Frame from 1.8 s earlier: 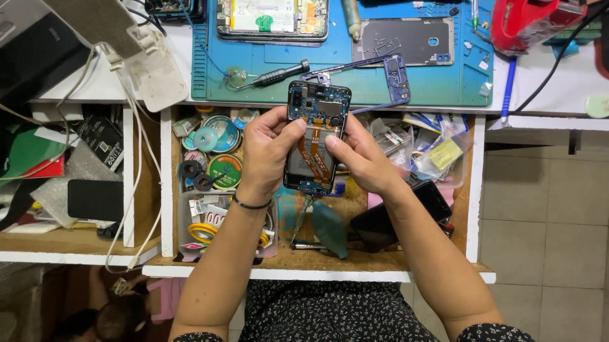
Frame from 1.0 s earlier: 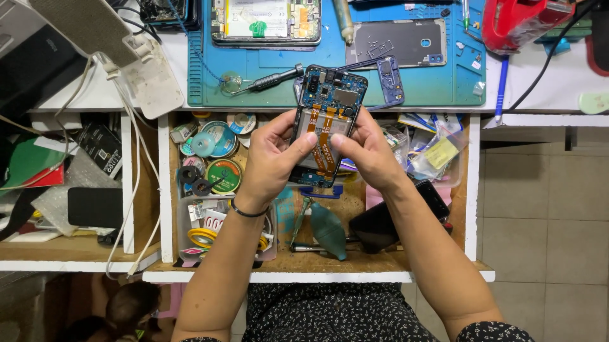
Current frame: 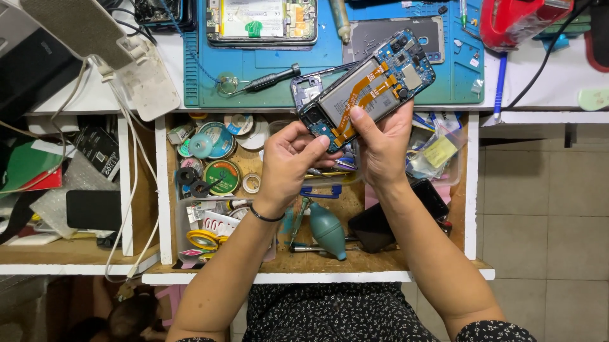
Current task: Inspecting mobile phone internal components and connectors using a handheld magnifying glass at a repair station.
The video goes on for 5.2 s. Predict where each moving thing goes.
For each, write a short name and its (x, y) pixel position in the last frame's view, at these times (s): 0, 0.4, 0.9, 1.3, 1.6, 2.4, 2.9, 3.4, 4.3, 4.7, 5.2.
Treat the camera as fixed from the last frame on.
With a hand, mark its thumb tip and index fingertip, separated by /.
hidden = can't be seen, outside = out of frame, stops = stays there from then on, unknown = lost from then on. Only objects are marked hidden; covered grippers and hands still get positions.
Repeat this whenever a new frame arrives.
opened smartphone with orange flex cables: (366, 91) (350, 84) (343, 88) (341, 87) (337, 89) (323, 114) (310, 130) (306, 133) (310, 133) (322, 126) (324, 136)
purple phone midframe: (328, 85) (328, 85) (328, 85) (328, 85) (328, 85) (328, 85) (324, 63) (329, 62) stops
left hand: (325, 141)/(323, 136) (317, 133)/(311, 127) (317, 134)/(313, 125) (307, 132)/(296, 106) (307, 136)/(298, 108) (317, 137)/(283, 83) (307, 134)/(316, 107) (306, 140)/(315, 115) (305, 134)/(291, 88) (315, 135)/(300, 91) (320, 140)/(332, 122)
right hand: (351, 108)/(384, 80) (325, 130)/(354, 92) (318, 137)/(347, 92) (315, 140)/(344, 95) (315, 145)/(340, 97) (323, 129)/(320, 105) (314, 139)/(308, 115) (311, 144)/(301, 118) (314, 141)/(306, 119) (348, 111)/(332, 121) (348, 115)/(339, 126)

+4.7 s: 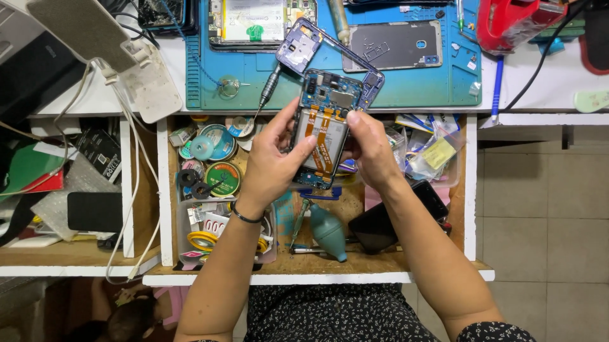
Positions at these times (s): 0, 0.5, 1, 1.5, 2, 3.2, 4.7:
opened smartphone with orange flex cables: (324, 129) (325, 139) (317, 144) (318, 146) (319, 135) (319, 134) (401, 98)
left hand: (317, 138)/(301, 94) (321, 143)/(333, 125) (322, 147)/(329, 130) (319, 144)/(319, 127) (313, 138)/(302, 107) (312, 137)/(302, 106) (314, 163)/(337, 154)
right hand: (348, 115)/(333, 124) (348, 118)/(339, 129) (336, 126)/(326, 135) (337, 126)/(330, 138) (323, 130)/(334, 93) (343, 123)/(331, 91) (440, 91)/(446, 67)

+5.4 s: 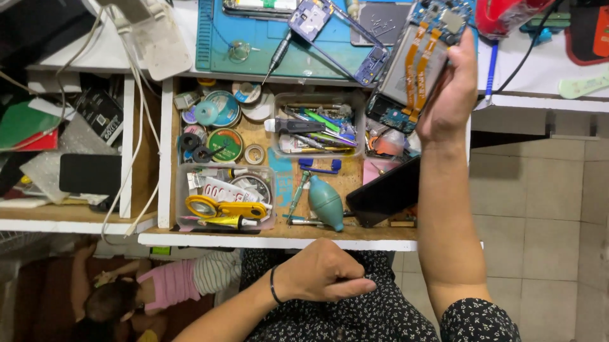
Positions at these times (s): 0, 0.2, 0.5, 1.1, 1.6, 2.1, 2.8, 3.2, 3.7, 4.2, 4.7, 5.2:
opened smartphone with orange flex cables: (419, 65) (448, 68) (416, 92) (398, 99) (387, 88) (371, 90) (380, 82) (378, 84) (381, 83) (380, 83) (387, 87) (385, 81)
yellow folding magnifying glass: (224, 209) (224, 209) (232, 207) (144, 153) (242, 47) (202, 144) (312, 199) (310, 198) (312, 193) (319, 196) (303, 180) (310, 189)
left hand: (373, 285)/(333, 283) (359, 262)/(332, 266) (244, 219)/(248, 203) (131, 179)/(81, 145) (246, 81)/(259, 41) (252, 141)/(233, 155) (298, 176)/(297, 182) (298, 173)/(296, 180) (294, 174)/(293, 180) (303, 175)/(304, 179) (275, 174)/(281, 173) (280, 167)/(287, 178)
right hand: (453, 47)/(445, 15) (488, 47)/(501, 14) (446, 74)/(443, 41) (436, 81)/(431, 63) (425, 81)/(428, 53) (402, 72)/(391, 48) (406, 63)/(417, 39) (411, 73)/(417, 47) (412, 72)/(420, 52) (411, 77)/(418, 51) (420, 67)/(407, 65) (423, 66)/(429, 43)

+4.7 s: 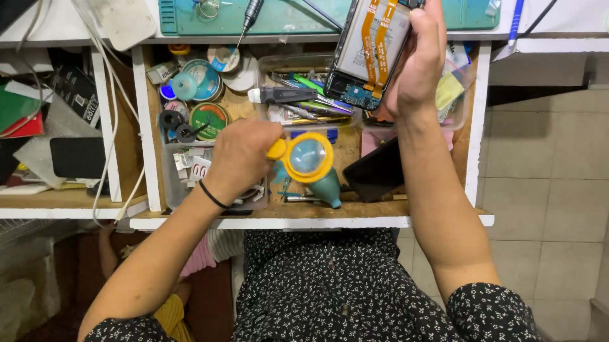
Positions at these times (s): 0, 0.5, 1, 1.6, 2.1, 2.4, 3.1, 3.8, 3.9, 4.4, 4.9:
opened smartphone with orange flex cables: (376, 40) (378, 33) (375, 29) (381, 29) (368, 37) (367, 37) (361, 39) (355, 44) (353, 45) (349, 48) (356, 49)
yellow folding magnifying glass: (292, 154) (301, 164) (306, 153) (202, 135) (191, 123) (197, 80) (211, 65) (206, 36) (221, 36) (238, 31) (241, 31)
left hand: (262, 150)/(266, 148) (266, 141)/(274, 153) (275, 139)/(280, 146) (223, 156)/(214, 148) (219, 146)/(195, 151) (201, 125)/(201, 93) (245, 108)/(209, 66) (251, 55)/(198, 24) (262, 56)/(209, 20) (273, 56)/(216, 30) (267, 65)/(203, 33)
right hand: (414, 10)/(400, 9) (421, 9)/outside (421, 9)/outside (421, 5)/outside (406, 24)/outside (406, 18)/outside (403, 18)/outside (397, 27)/(409, 2) (395, 32)/(406, 10) (391, 35)/(401, 7) (397, 38)/(406, 8)

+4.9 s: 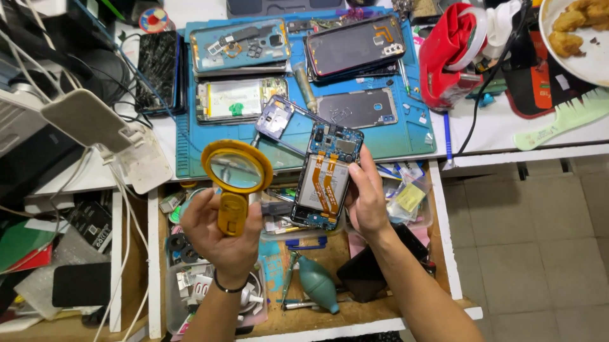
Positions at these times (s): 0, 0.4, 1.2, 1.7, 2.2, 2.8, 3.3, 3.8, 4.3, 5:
opened smartphone with orange flex cables: (327, 176) (333, 174) (333, 189) (330, 194) (328, 197) (315, 193) (311, 192) (311, 188) (313, 188) (315, 185)
yellow folding magnifying glass: (235, 185) (277, 191) (324, 222) (326, 222) (327, 223) (316, 210) (292, 197) (292, 202) (295, 203) (297, 196)
left hand: (257, 206)/(206, 191) (263, 216)/(235, 199) (306, 234)/(291, 224) (306, 237)/(292, 226) (307, 237)/(291, 226) (310, 229)/(294, 207) (291, 216)/(272, 194) (290, 220)/(273, 202) (294, 222)/(277, 204) (293, 219)/(275, 196)
right hand: (358, 169)/(361, 144) (365, 170)/(365, 136) (363, 206)/(377, 156) (373, 208)/(380, 166) (370, 210)/(371, 163) (341, 203)/(354, 160) (335, 182)/(328, 151) (343, 181)/(340, 149) (344, 180)/(342, 149) (341, 174)/(334, 147)

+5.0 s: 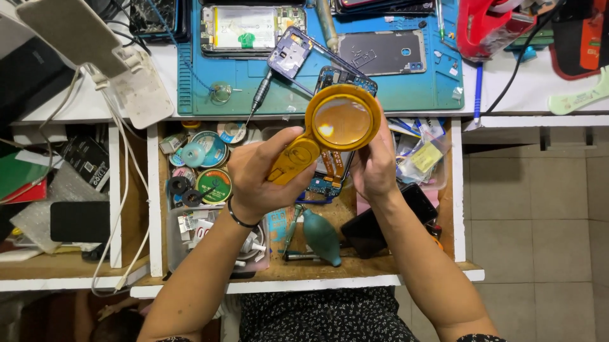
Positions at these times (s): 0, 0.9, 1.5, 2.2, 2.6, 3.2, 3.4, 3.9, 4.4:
opened smartphone with orange flex cables: (335, 131) (372, 109) (335, 134) (305, 121) (289, 109) (286, 113) stops
yellow folding magnifying glass: (322, 135) (294, 106) (250, 118) (217, 123) (211, 128) (220, 133) (221, 137) (221, 135) (215, 132)
wooden drawer with white front: (550, 121) (550, 121) (550, 121) outside outside outside outside stops
left hand: (314, 161)/(298, 133) (289, 154)/(268, 119) (311, 149)/(279, 150) (293, 148)/(260, 142) (282, 143)/(247, 141) (276, 143)/(247, 139) stops
right hand: (366, 121)/(360, 91) (399, 109)/(403, 70) (366, 121)/(365, 86) (514, 120)/(519, 115) (526, 157)/(518, 158) (542, 239)/(533, 235) outside outside outside

